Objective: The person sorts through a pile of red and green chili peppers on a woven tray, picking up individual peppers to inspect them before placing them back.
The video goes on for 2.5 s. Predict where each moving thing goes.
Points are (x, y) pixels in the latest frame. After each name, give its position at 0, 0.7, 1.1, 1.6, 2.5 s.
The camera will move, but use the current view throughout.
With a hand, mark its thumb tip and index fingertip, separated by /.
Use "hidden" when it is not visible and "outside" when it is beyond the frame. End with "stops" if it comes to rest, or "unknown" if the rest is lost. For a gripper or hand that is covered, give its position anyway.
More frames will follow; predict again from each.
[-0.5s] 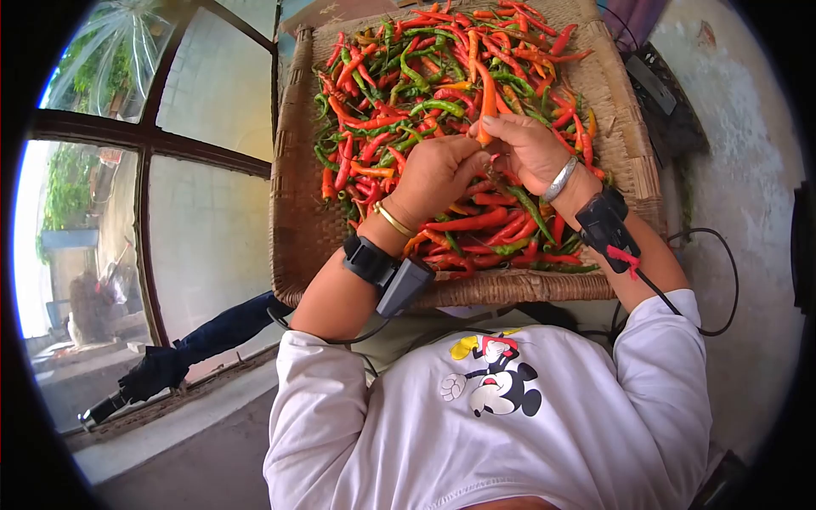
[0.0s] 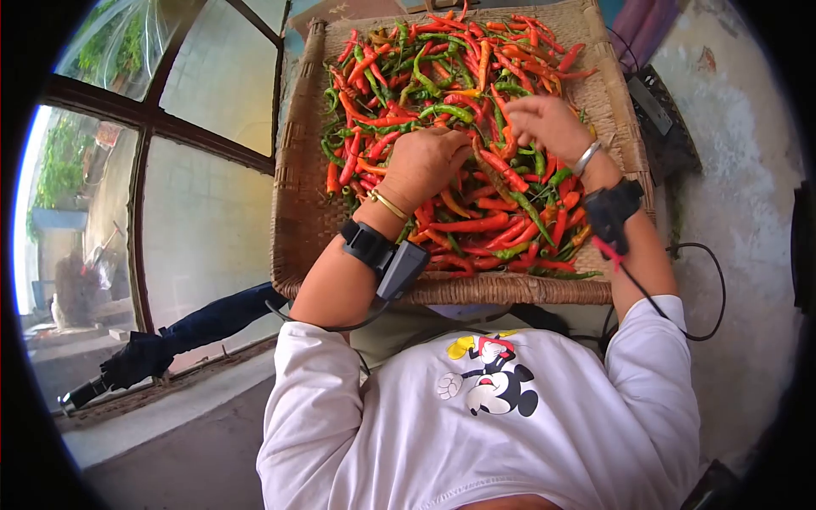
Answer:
red chili pepper: (504, 170) (504, 122) (498, 123) (526, 61) (540, 65)
brownish green-orange chili pepper: (492, 177) (492, 177) (492, 177) (496, 204) (504, 108)
left hand: (467, 152)/(463, 143) (480, 159)/(474, 147) (500, 174)/(492, 169) (490, 202)/(500, 183) (488, 155)/(481, 146)
right hand: (510, 118)/(507, 118) (508, 127)/(517, 130) (500, 124)/(491, 127) (537, 86)/(521, 87) (510, 115)/(494, 128)

